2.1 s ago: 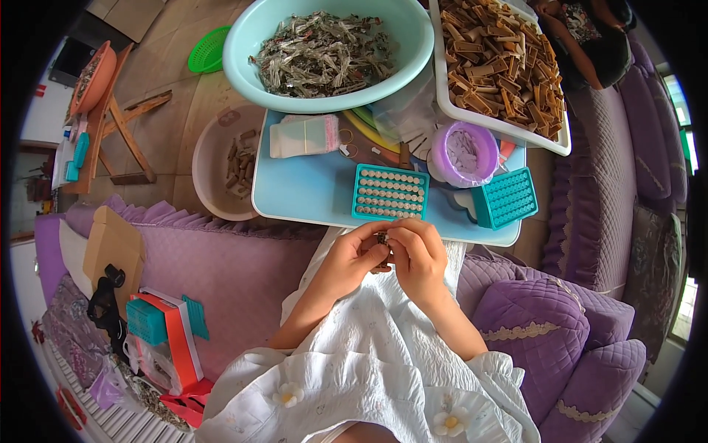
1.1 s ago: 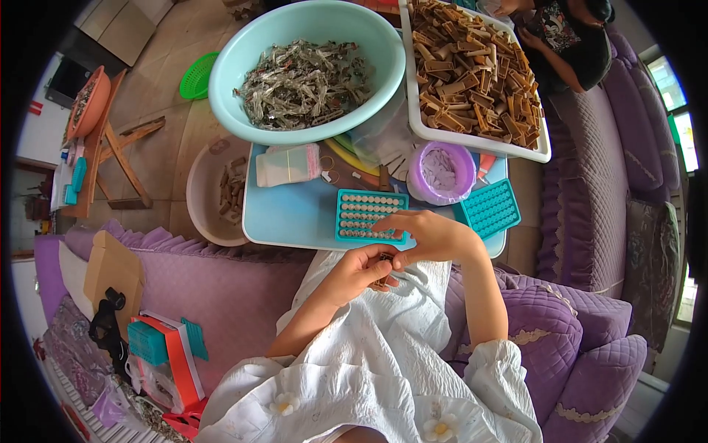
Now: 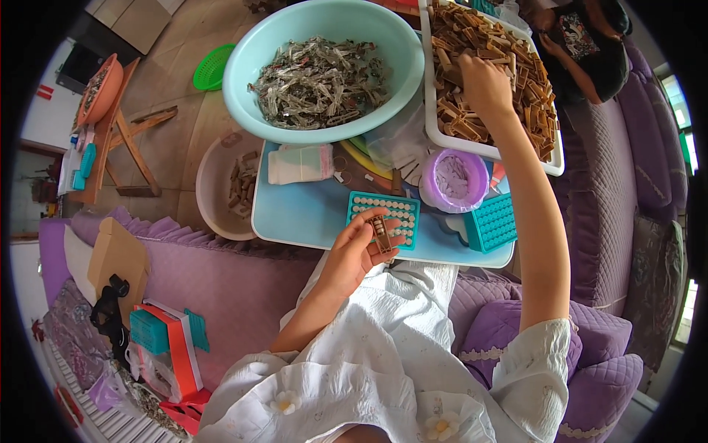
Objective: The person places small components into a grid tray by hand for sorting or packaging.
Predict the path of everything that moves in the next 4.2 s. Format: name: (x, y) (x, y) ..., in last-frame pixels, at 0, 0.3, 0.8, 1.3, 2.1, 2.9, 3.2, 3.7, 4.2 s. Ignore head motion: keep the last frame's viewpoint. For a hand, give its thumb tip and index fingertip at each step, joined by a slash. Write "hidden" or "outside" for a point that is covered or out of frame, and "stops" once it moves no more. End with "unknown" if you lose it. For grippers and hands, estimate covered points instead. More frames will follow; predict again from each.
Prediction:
brown cork-shaped casing half with wire light: (381, 234) (375, 229) (375, 229) (383, 256) (375, 256) (302, 226) (326, 223) (348, 225) (380, 242)
brown cork-shaped casing cover: hidden (500, 67) (409, 240) (401, 256) (386, 259) (305, 225) (329, 222) (351, 224) (383, 244)
left hand: (370, 225)/(382, 212) (363, 222)/(374, 203) (364, 232)/(370, 205) (385, 269)/(384, 234) (381, 272)/(386, 231) (281, 219)/(310, 208) (311, 219)/(331, 206) (328, 212)/(350, 210) (362, 224)/(393, 226)
right hand: (470, 72)/(465, 63) (500, 76)/(500, 74) (409, 250)/(406, 233) (394, 264)/(405, 244) (378, 268)/(396, 250) (462, 185)/(462, 181) (451, 169)/(450, 169) (466, 171)/(466, 167) (465, 203)/(464, 198)

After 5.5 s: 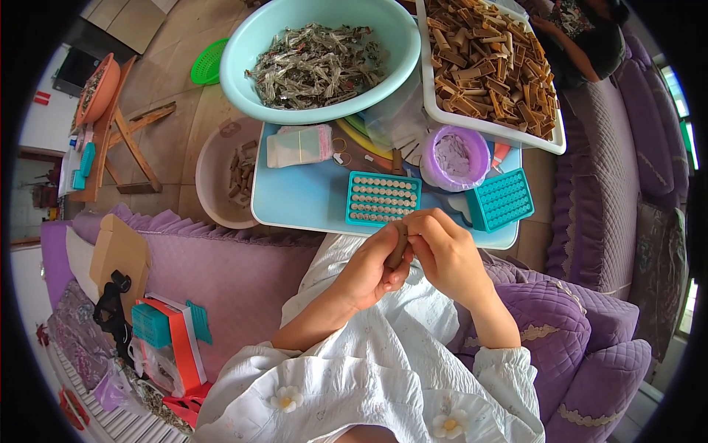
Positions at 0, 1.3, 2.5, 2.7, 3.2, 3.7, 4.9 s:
brown cork-shaped casing half with wire light: (396, 245) (420, 277) hidden hidden hidden hidden hidden
brown cork-shaped casing cover: (398, 246) (423, 278) hidden hidden hidden hidden hidden
brown cork-shaped casing half: hidden hidden hidden hidden hidden (557, 77) (566, 159)
left hand: (390, 225)/(407, 243) (440, 291)/(438, 243) (257, 191)/(259, 194) (242, 175)/(238, 177) (309, 37)/(313, 27) (362, 31)/(361, 25) outside
right hand: (418, 237)/(415, 231) (394, 291)/(393, 267) (532, 109)/(532, 103) (534, 67)/(540, 62) (514, 53)/(521, 48) (550, 78)/(556, 68) (561, 161)/(568, 151)

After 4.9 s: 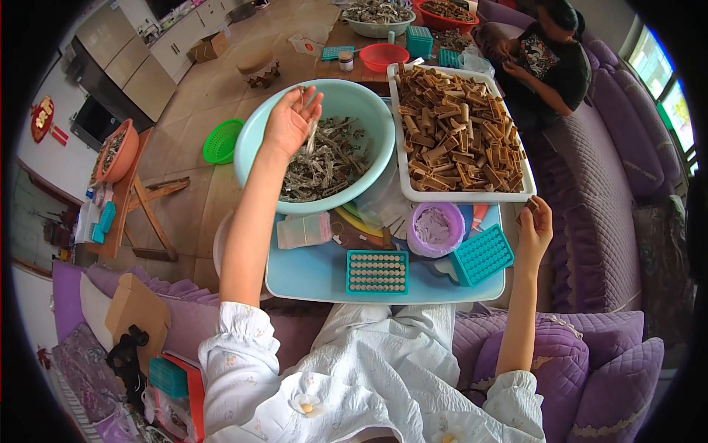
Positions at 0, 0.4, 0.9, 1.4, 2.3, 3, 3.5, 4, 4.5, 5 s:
brown cork-shaped casing half: (531, 205) (485, 213) (437, 258) (430, 268) (410, 255) (382, 258) (366, 264) (357, 273) (355, 280) (370, 276)
bundled silver wire light: (310, 127) (361, 222) (409, 267) (398, 274) (382, 272) (374, 265) (368, 303) (370, 284) (372, 290) hidden
left hand: (297, 92)/(299, 88) (383, 183)/(387, 168) (404, 271)/(409, 258) (398, 278)/(397, 267) (380, 276)/(377, 267) (371, 265)/(371, 270) (368, 272)/(353, 251) (360, 277)/(363, 261) (347, 278)/(354, 262) (372, 283)/(365, 260)
right hand: (526, 208)/(532, 197) (480, 219)/(483, 201) (436, 261)/(435, 246) (430, 272)/(427, 255) (414, 258)/(406, 238) (385, 267)/(384, 240) (374, 275)/(377, 247) (375, 286)/(382, 266) (376, 294)/(375, 262) (381, 287)/(381, 265)

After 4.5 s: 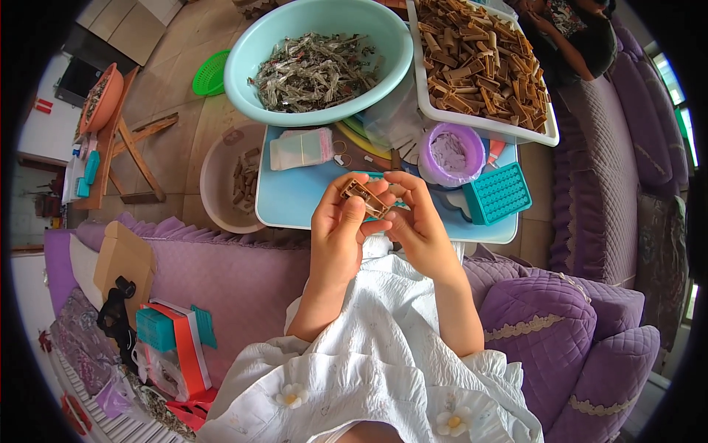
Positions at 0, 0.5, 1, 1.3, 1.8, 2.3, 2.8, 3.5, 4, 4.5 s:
brown cork-shaped casing half: (365, 199) (383, 196) (381, 197) (371, 195) (356, 205) (361, 210) (361, 213) (371, 218) (369, 218) (376, 225)
left hand: (357, 195)/(365, 177) (387, 204)/(378, 176) (386, 202)/(383, 183) (374, 198)/(371, 179) (356, 203)/(357, 186) (356, 206)/(362, 188) (356, 207)/(363, 190) (369, 212)/(376, 199) (367, 212)/(373, 199) (371, 216)/(379, 201)
right hand: (389, 219)/(390, 180) (395, 211)/(396, 184) (383, 201)/(382, 186) (381, 202)/(376, 187) (423, 193)/(422, 186) (418, 194)/(420, 191) (418, 199)/(422, 196) (408, 211)/(409, 202) (418, 203)/(418, 195) (387, 215)/(388, 208)

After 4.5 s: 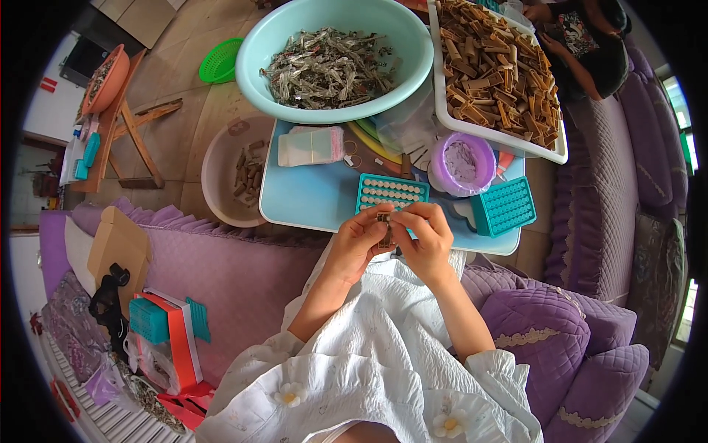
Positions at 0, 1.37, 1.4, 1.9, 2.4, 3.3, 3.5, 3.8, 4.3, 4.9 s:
brown cork-shaped casing half: (385, 231) (377, 224) (377, 222) (393, 224) (399, 231) (402, 241) (409, 244) (413, 240) (386, 191) (382, 179)
left hand: (381, 222)/(389, 207) (375, 212)/(381, 204) (375, 212)/(381, 203) (390, 219)/(397, 209) (395, 224)/(402, 214) (401, 239)/(407, 228) (410, 245)/(416, 236) (414, 239)/(421, 232) (384, 179)/(393, 174) (377, 166)/(381, 157)
right hand: (398, 222)/(400, 215) (422, 217)/(425, 214) (423, 216)/(426, 213) (406, 221)/(410, 216) (406, 225)/(409, 219) (411, 239)/(412, 237) (419, 245)/(420, 238) (421, 240)/(427, 232) (469, 138)/(465, 130) (478, 127)/(476, 110)

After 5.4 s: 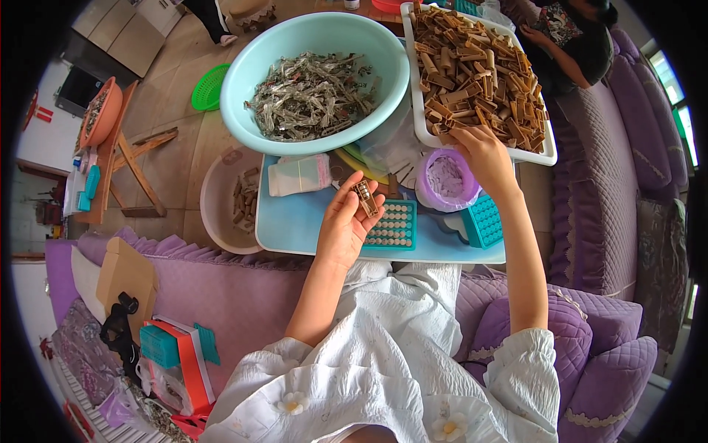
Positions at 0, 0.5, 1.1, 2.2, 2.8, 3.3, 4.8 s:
brown cork-shaped casing half: (366, 198) (368, 223) (388, 244) (387, 258) (383, 251) (357, 234) (376, 243)
bundled silver wire light: hidden hidden (369, 212) (386, 213) hidden hidden hidden
brown cork-shaped casing cover: (448, 138) (404, 220) (398, 244) (395, 258) (387, 252) (361, 234) (380, 243)
left hand: (353, 192)/(360, 174) (356, 229)/(359, 194) (392, 259)/(390, 226) (396, 279)/(397, 230) (355, 243)/(388, 232) (339, 220)/(368, 219) (359, 232)/(385, 225)
right hand: (460, 147)/(457, 131) (400, 239)/(406, 215) (395, 259)/(406, 238) (388, 264)/(409, 246) (373, 265)/(389, 255) (455, 173)/(452, 166) (453, 172)/(450, 168)

